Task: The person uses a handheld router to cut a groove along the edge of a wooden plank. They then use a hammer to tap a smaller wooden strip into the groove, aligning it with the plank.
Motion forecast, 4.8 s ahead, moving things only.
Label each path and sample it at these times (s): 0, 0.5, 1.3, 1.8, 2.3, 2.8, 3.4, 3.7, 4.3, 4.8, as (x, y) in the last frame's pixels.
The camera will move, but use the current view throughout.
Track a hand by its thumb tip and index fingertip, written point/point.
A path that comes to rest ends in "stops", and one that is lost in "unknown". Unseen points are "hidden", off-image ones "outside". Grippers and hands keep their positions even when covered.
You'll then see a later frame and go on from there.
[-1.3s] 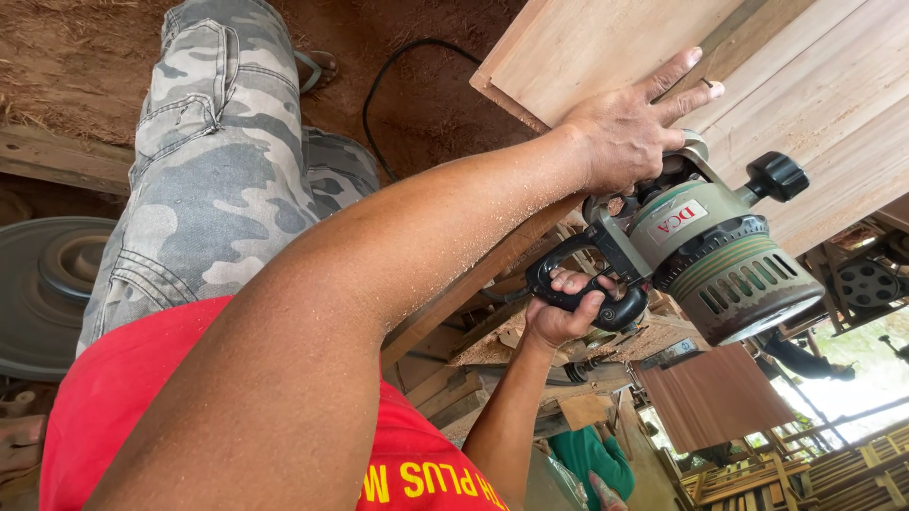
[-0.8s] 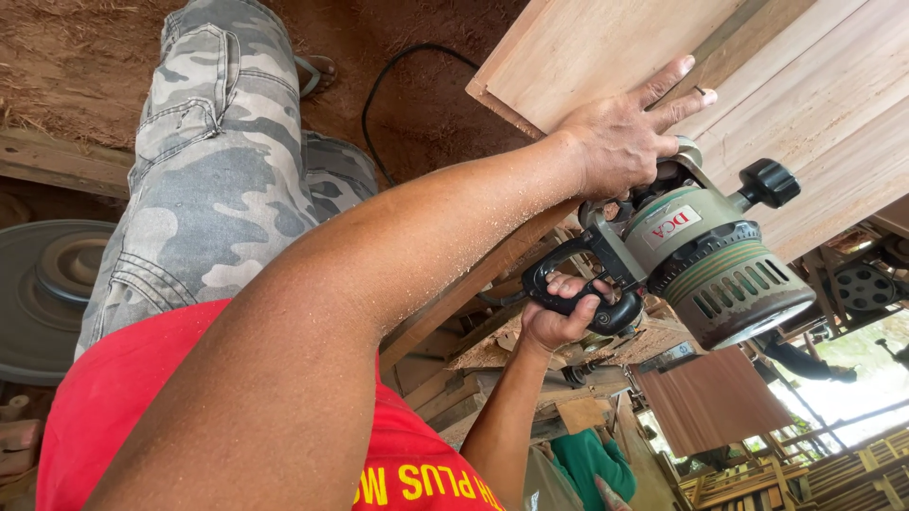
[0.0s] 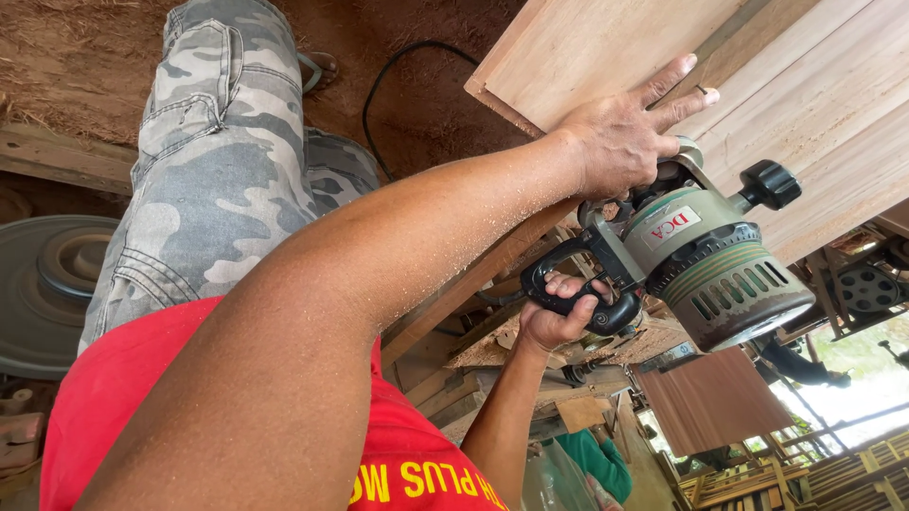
green handheld router: (687, 257) (689, 256) (696, 252) (708, 239) (733, 218) (766, 194) (803, 161) (795, 157) (810, 131) (844, 117)
black power cord with red tape: (368, 106) (368, 106) (368, 106) (368, 106) (368, 106) (368, 106) (368, 106) (368, 106) (368, 106) (657, 297)
left hand: (621, 178)/(604, 170) (624, 180)/(608, 172) (635, 171)/(622, 168) (640, 168)/(638, 160) (639, 169)/(678, 139) (635, 171)/(665, 141) (633, 172)/(648, 151) (548, 321)/(575, 281) (516, 286)/(515, 241) (543, 254)/(541, 237)
right hand: (595, 298)/(597, 284) (597, 300)/(599, 285) (603, 297)/(607, 282) (609, 287)/(617, 276) (625, 275)/(635, 262) (646, 256)/(656, 244) (678, 229)/(687, 217) (670, 225)/(681, 212) (685, 207)/(697, 195) (705, 195)/(718, 183)

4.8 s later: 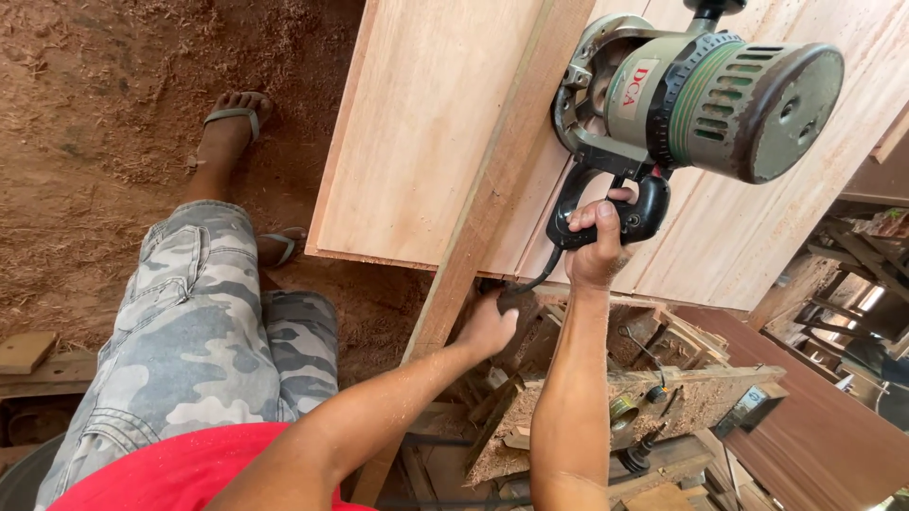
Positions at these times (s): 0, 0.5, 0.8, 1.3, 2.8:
green handheld router: (677, 102) (695, 81) (707, 56) (719, 17) outside
black power cord with red tape: (523, 288) (544, 409) (641, 400) (665, 107) outside
left hand: (513, 313)/(510, 299) (489, 444)/(494, 440) (505, 376)/(519, 377) (551, 152)/(547, 150) (586, 100)/(562, 88)
right hand: (605, 204)/(616, 191) (622, 184)/(631, 171) (640, 160)/(648, 149) (650, 131)/(659, 121) outside

